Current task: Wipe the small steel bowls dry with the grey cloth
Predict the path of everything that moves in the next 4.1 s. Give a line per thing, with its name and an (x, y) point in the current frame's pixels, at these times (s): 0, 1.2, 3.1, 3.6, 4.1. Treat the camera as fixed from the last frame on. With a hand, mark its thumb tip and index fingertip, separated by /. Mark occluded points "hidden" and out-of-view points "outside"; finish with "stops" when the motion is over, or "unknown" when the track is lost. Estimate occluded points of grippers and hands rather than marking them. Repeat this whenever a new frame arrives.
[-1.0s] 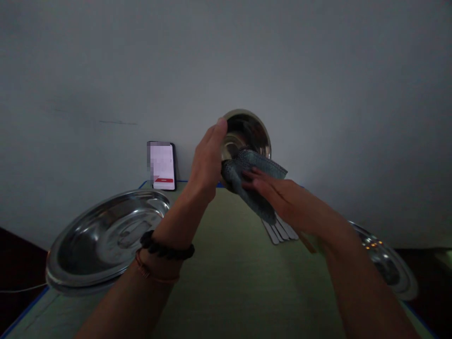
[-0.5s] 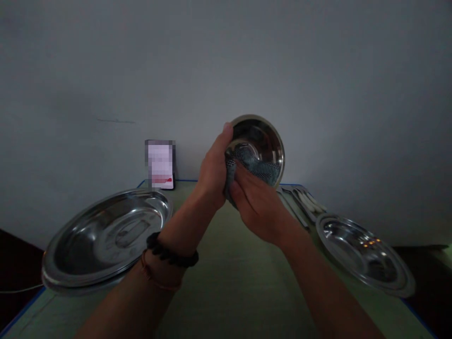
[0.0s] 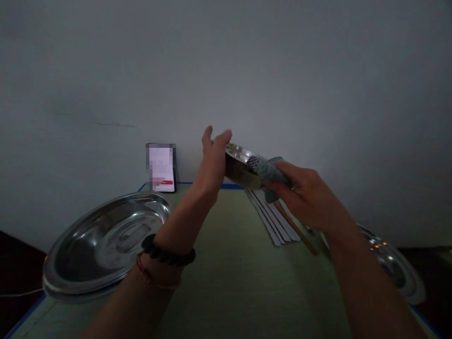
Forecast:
small steel bowl: hidden (239, 200) (264, 175) (244, 191) (248, 200)
grey cloth: (273, 175) (246, 174) (310, 161) (286, 158) (289, 178)
right hand: (264, 181)/(259, 183) (251, 172)/(249, 152) (302, 156)/(282, 153) (298, 146)/(280, 162) (281, 159)/(264, 165)

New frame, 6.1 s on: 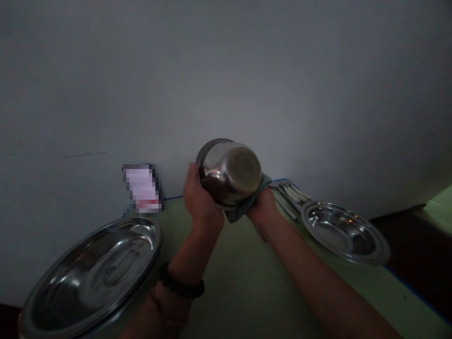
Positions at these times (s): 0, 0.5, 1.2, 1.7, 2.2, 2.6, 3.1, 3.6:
small steel bowl: (229, 174) (229, 211) (227, 214) (227, 168) (240, 161) (240, 223) (224, 178) hidden
grey cloth: (251, 199) (264, 181) (257, 181) (269, 182) (283, 176) (263, 191) (259, 182) hidden
right hand: (251, 165)/(235, 164) (247, 168)/(241, 176) (246, 164)/(245, 177) (265, 153)/(250, 149) (271, 150)/(257, 151) (248, 177)/(252, 189) (254, 165)/(248, 164) unknown

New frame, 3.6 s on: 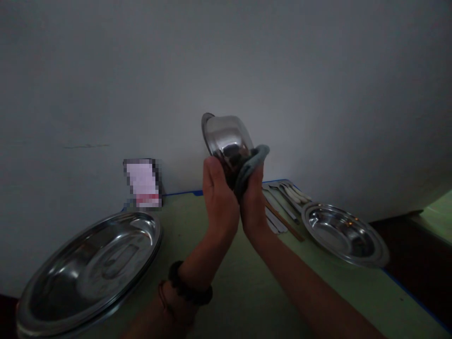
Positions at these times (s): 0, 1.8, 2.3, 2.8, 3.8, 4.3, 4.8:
small steel bowl: hidden (232, 182) (235, 178) (234, 189) (230, 219) (243, 193) (236, 169)
grey cloth: hidden (239, 154) (269, 159) (235, 162) (263, 204) (275, 173) (272, 175)

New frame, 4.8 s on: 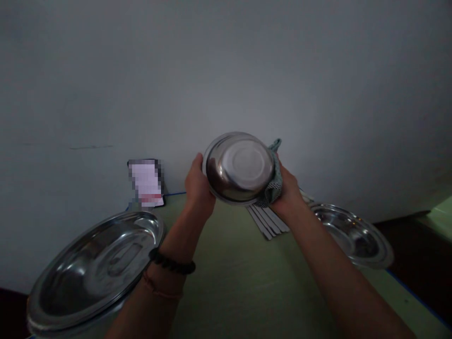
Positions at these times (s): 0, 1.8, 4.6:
small steel bowl: (238, 169) (236, 182) (225, 140)
grey cloth: (274, 174) (273, 209) hidden
right hand: (273, 151)/(259, 156) (257, 162)/(254, 170) unknown

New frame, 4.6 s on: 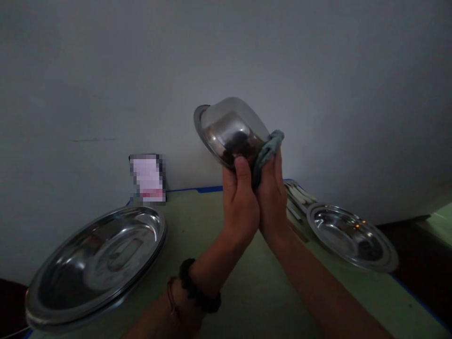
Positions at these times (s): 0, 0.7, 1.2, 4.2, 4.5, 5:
small steel bowl: (232, 135) (249, 193) (233, 169) (236, 177) (233, 164) (246, 146)
grey cloth: hidden (261, 158) (255, 154) hidden (265, 184) (263, 193)
left hand: (238, 155)/(244, 142) (262, 161)/(249, 190) (203, 153)/(215, 154) (208, 147)/(213, 159) (190, 159)/(202, 156) (228, 172)/(244, 167)

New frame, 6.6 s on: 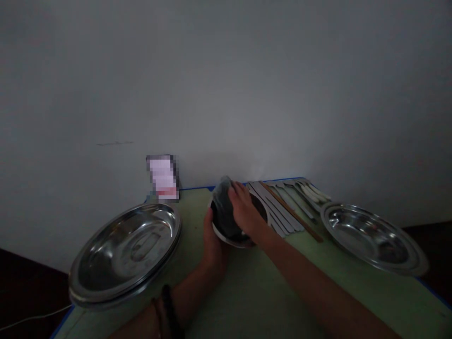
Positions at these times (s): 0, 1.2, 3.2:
small steel bowl: (239, 219) (244, 221) (241, 210)
grey cloth: (225, 202) (249, 213) (244, 220)
left hand: (213, 209)/(228, 202) (223, 206)/(239, 204) (216, 204)/(226, 203)
right hand: (231, 189)/(225, 185) (254, 212)/(252, 219) (235, 234)/(228, 233)

